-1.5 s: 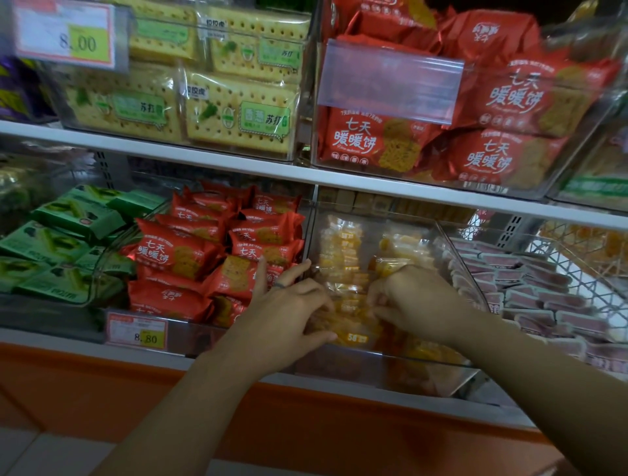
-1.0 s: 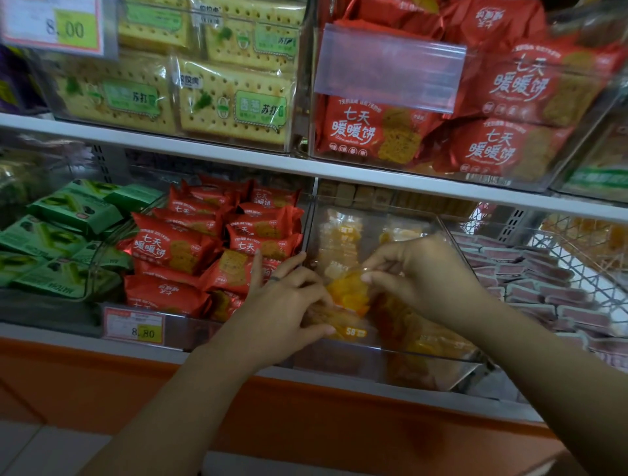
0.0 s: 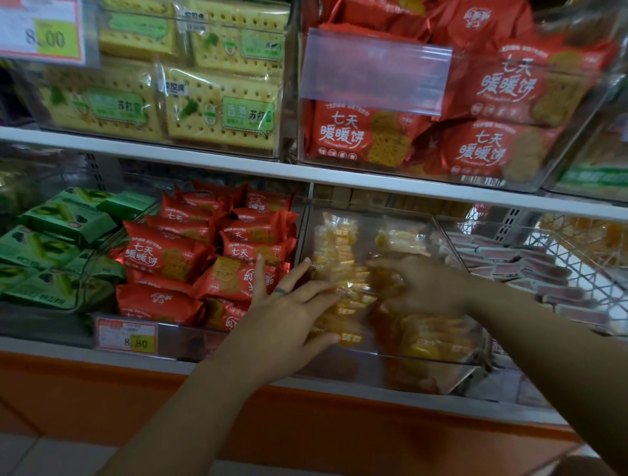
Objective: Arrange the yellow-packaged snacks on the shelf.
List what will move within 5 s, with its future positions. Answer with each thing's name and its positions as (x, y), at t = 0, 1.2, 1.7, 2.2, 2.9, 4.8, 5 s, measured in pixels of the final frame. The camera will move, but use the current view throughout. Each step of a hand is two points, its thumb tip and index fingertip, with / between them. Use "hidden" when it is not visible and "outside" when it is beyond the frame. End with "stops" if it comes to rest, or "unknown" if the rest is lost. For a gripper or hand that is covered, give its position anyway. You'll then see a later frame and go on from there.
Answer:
left hand: (345, 332)/(347, 284) (345, 338)/(334, 292) (332, 331)/(320, 291) (339, 322)/(330, 264) (340, 332)/(325, 261) (307, 260)/(306, 252) (307, 261)/(307, 253)
right hand: (378, 305)/(362, 258) (332, 337)/(341, 258) (332, 312)/(339, 250) (330, 325)/(350, 254) (326, 290)/(323, 282) (356, 211)/(360, 215) (353, 212)/(353, 216)

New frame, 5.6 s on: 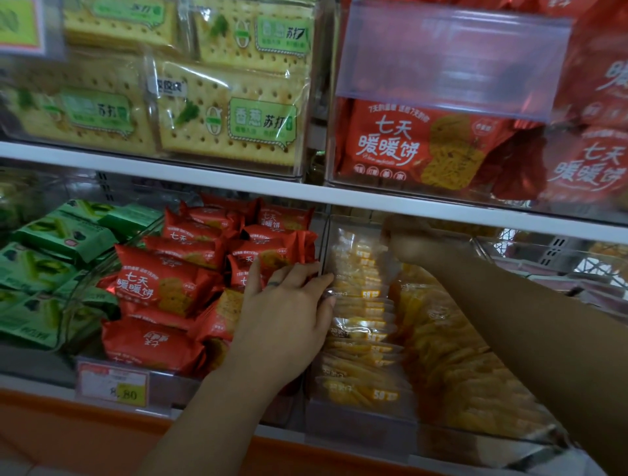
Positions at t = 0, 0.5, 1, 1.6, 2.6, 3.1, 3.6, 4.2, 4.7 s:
row of yellow snack packets: (360, 314) (359, 314) (359, 317) (360, 316) (369, 305) stops
row of yellow snack packets: (456, 348) (456, 348) (456, 348) (456, 348) (526, 359) (531, 362) (541, 364) (545, 365) (554, 375)
left hand: (330, 297)/(329, 284) (329, 296)/(328, 283) (330, 297)/(328, 283) (330, 297)/(327, 287) (465, 298)/(434, 285) (494, 316)/(433, 269) (505, 319)/(471, 284) (481, 298)/(416, 270) (480, 322)/(418, 295)
right hand: (391, 236)/(386, 235) (376, 226)/(366, 230) (367, 243)/(367, 257) (355, 242)/(354, 250) (525, 355)/(508, 304) (517, 350)/(508, 292) (517, 351)/(509, 292) (546, 426)/(500, 333) (538, 437)/(511, 338)

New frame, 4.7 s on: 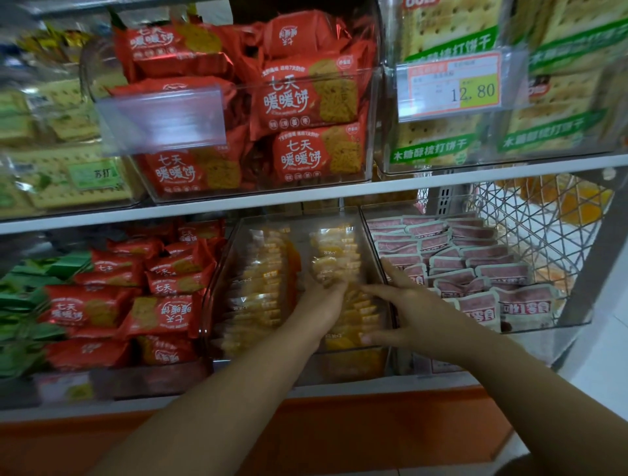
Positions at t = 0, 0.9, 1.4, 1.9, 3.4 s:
left hand: (343, 272)/(309, 264) (339, 260)/(322, 271) (355, 263)/(320, 259) (372, 272)/(353, 272) (355, 252)/(324, 256)
right hand: (357, 338)/(348, 277) (354, 344)/(353, 268) (352, 342)/(347, 262) (354, 344)/(351, 262) (348, 339)/(350, 272)

